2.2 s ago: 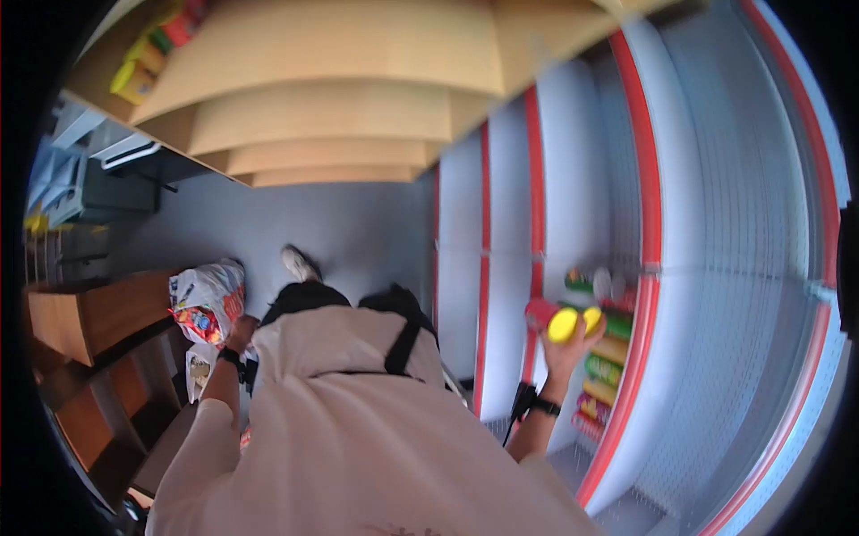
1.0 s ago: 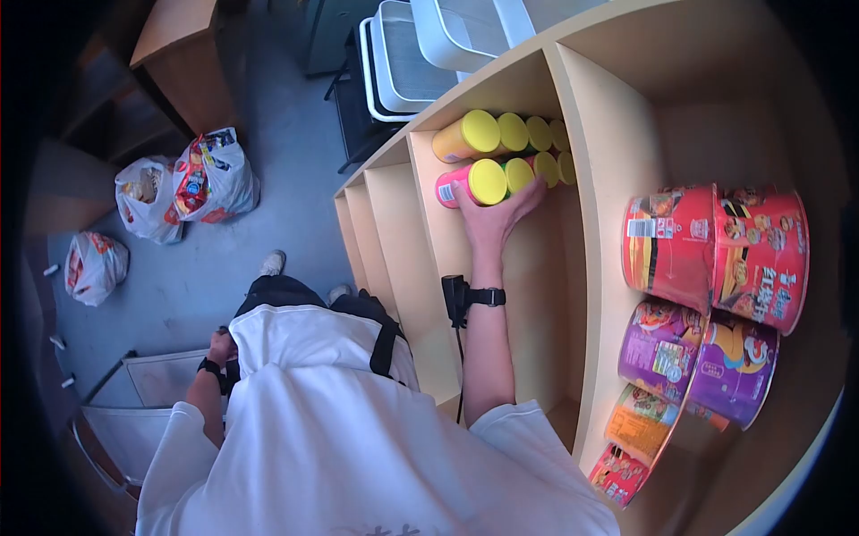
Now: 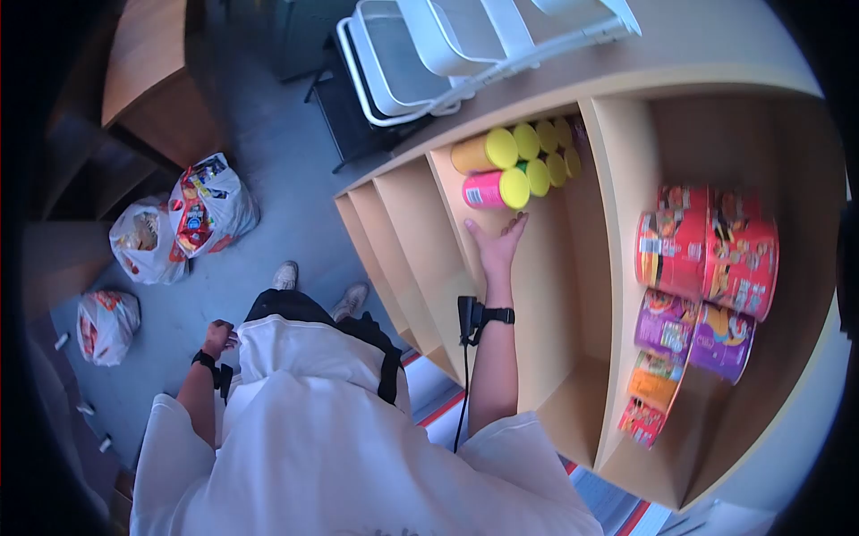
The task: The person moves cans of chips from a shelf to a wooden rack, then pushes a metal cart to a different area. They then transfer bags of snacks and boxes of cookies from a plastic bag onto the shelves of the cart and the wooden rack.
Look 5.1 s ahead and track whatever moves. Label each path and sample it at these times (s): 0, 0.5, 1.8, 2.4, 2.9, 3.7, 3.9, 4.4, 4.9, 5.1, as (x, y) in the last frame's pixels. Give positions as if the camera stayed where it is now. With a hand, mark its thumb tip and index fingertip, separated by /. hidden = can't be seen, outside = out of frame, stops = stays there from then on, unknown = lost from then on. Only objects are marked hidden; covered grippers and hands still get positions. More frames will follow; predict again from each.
red chip can with clear lid: (459, 533) (459, 533) (460, 532) (450, 533) (537, 432) (583, 219) (583, 225) (591, 180) (597, 156) (598, 152)
left hand: (229, 325)/(232, 325) (261, 280)/(260, 282) (291, 378)/(288, 377) (293, 339)/(289, 340) (271, 283)/(271, 284) (273, 359)/(276, 360) (284, 359)/(287, 359) (293, 374)/(296, 374) (286, 368)/(289, 367) (286, 369)/(289, 368)
right hand: (473, 223)/(526, 216) (435, 452)/(441, 450) outside (443, 531)/outside (528, 435)/(557, 444) (583, 210)/(606, 210) (566, 217)/(591, 221) (566, 178)/(584, 175) (569, 171)/(578, 163) (567, 171)/(576, 160)

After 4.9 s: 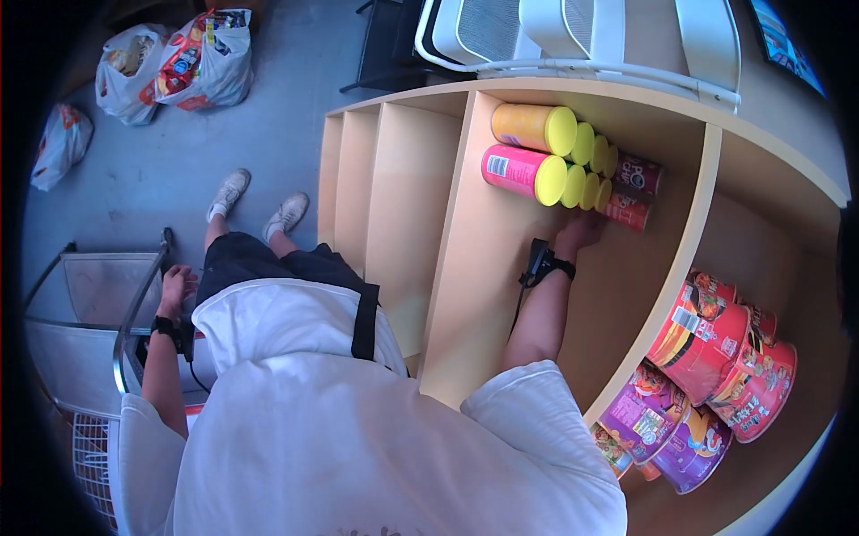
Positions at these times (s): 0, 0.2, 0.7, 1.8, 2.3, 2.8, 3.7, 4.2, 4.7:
tall green chip can: (290, 522) (290, 522) (290, 522) (290, 522) (290, 522) (288, 521) (432, 388) (580, 267) (601, 231)
left hand: (186, 267)/(190, 268) (185, 269)/(189, 269) (181, 269)/(184, 271) (208, 219)/(208, 219) (154, 251)/(160, 250) (169, 265)/(170, 260) (342, 370)/(393, 332) (186, 158)/(184, 148) (191, 248)/(193, 247)
right hand: (593, 204)/(604, 202) (591, 202)/(603, 198) (585, 203)/(596, 196) (262, 512)/(265, 512) (275, 520)/(274, 521) (281, 520)/(285, 529) (379, 369)/(417, 353) (578, 252)/(602, 265) (591, 210)/(610, 226)

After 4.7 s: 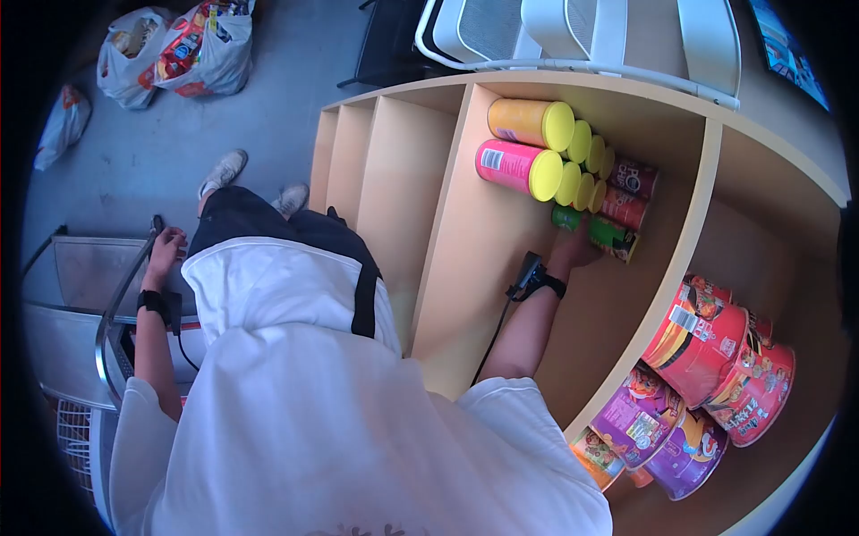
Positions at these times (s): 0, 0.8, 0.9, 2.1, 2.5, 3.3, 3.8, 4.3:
tall yellow chip can: (261, 530) (261, 530) (261, 530) (261, 530) (257, 527) outside (369, 426) (562, 286)
left hand: (178, 234)/(181, 233) (132, 177)/(135, 178) (132, 177)/(135, 178) (207, 248)/(204, 244) (174, 245)/(172, 238) (267, 461)/(303, 456) (307, 392)/(360, 363) (197, 182)/(204, 163)
right hand: (586, 210)/(604, 228) (579, 210)/(594, 241) (577, 212)/(591, 240) (237, 524)/(241, 533) (246, 526)/(244, 524) (290, 505)/(319, 528) (302, 391)/(345, 377) (558, 275)/(579, 287)

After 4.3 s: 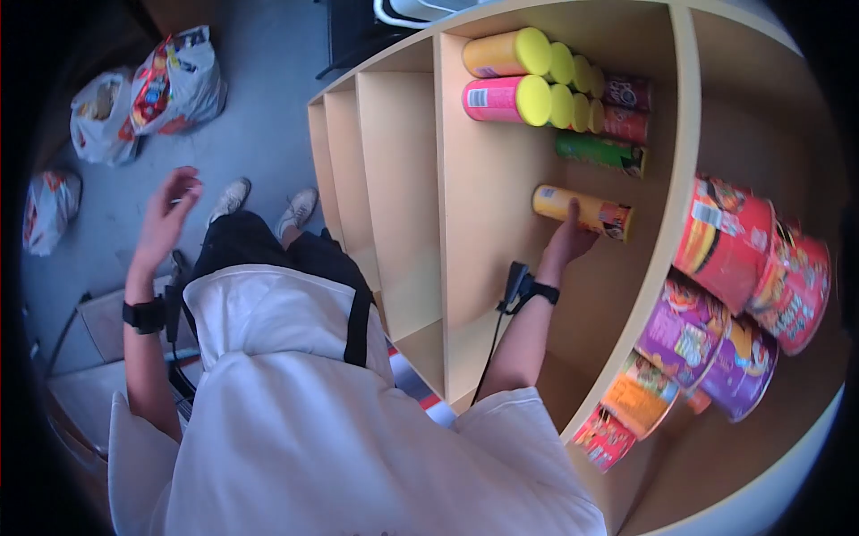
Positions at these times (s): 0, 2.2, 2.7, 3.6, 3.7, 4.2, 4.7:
tall yellow chip can: (582, 213) hidden hidden (590, 186) stops
tall bright green chip can: (318, 525) (318, 525) (311, 523) (394, 435) (406, 399) (564, 258) (592, 216)
left hand: (199, 197)/(202, 179) (171, 229)/(181, 223) (163, 303)/(173, 296) (335, 417)/(383, 388) (342, 396)/(389, 355) (264, 174)/(266, 151) (213, 228)/(210, 222)
right hand: (575, 201)/(599, 211) (304, 528)/outside (310, 526)/(311, 531) (385, 449)/(440, 454) (376, 406)/(440, 397) (561, 250)/(585, 263) (589, 206)/(606, 218)

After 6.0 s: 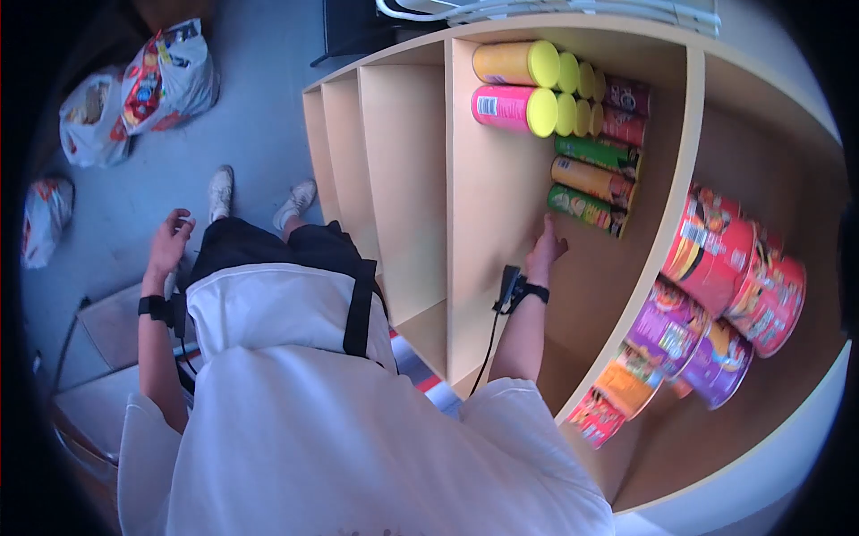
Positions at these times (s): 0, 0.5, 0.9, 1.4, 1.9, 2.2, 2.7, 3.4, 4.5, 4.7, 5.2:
tall yellow chip can: (316, 515) (316, 515) (316, 515) (316, 515) hidden hidden hidden (371, 467) (413, 257) (337, 237) (334, 228)
purple chip can: hidden hidden (310, 524) (310, 524) hidden hidden hidden (345, 476) (570, 266) (578, 248) (582, 237)
left hand: (189, 221)/(187, 216) (143, 243)/(143, 238) (138, 276)/(138, 270) (132, 284)/(132, 278) (158, 287)/(158, 282) (169, 286)/(170, 281) (234, 277)/(234, 271) (342, 460)/(374, 443) (404, 308)/(421, 264) (342, 276)/(344, 231) (345, 267)/(339, 226)
right hand: (547, 222)/(551, 230) (372, 441)/(365, 439) (301, 509)/(303, 517) unknown

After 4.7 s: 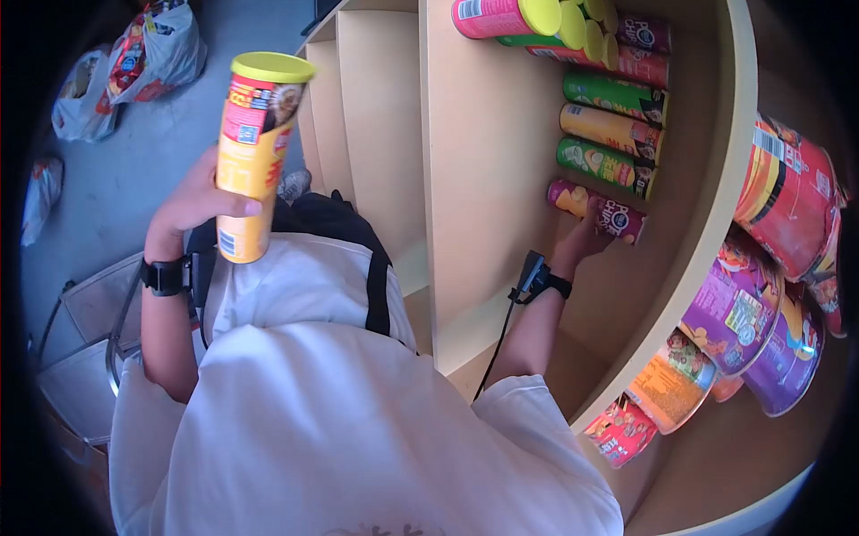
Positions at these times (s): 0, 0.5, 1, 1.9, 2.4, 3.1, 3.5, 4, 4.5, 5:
tall yellow chip can: (258, 157) (263, 152) (476, 229) (589, 229) (591, 227) hidden hidden hidden hidden (578, 249)
tall orange-red chip can: (262, 528) (262, 528) (262, 528) (262, 528) (262, 528) (262, 528) (262, 528) (256, 521) (266, 517) (328, 453)
left hand: (257, 207)/(273, 154) (270, 201)/(275, 154) (445, 276)/(440, 219) (346, 175)/(335, 171) (290, 170)/(282, 170) (270, 264)/(267, 256) (266, 366)/(261, 356) (261, 410)/(257, 398) (250, 400)/(246, 390) (250, 213)/(248, 202)
right hand: (596, 199)/(614, 206) (596, 188)/(608, 196) (468, 261)/(502, 218) (602, 226)/(614, 235) (579, 222)/(588, 226) (307, 455)/(308, 452) (244, 502)/(244, 503) (253, 519)/(251, 521) (267, 516)/(269, 520) (337, 449)/(338, 434)

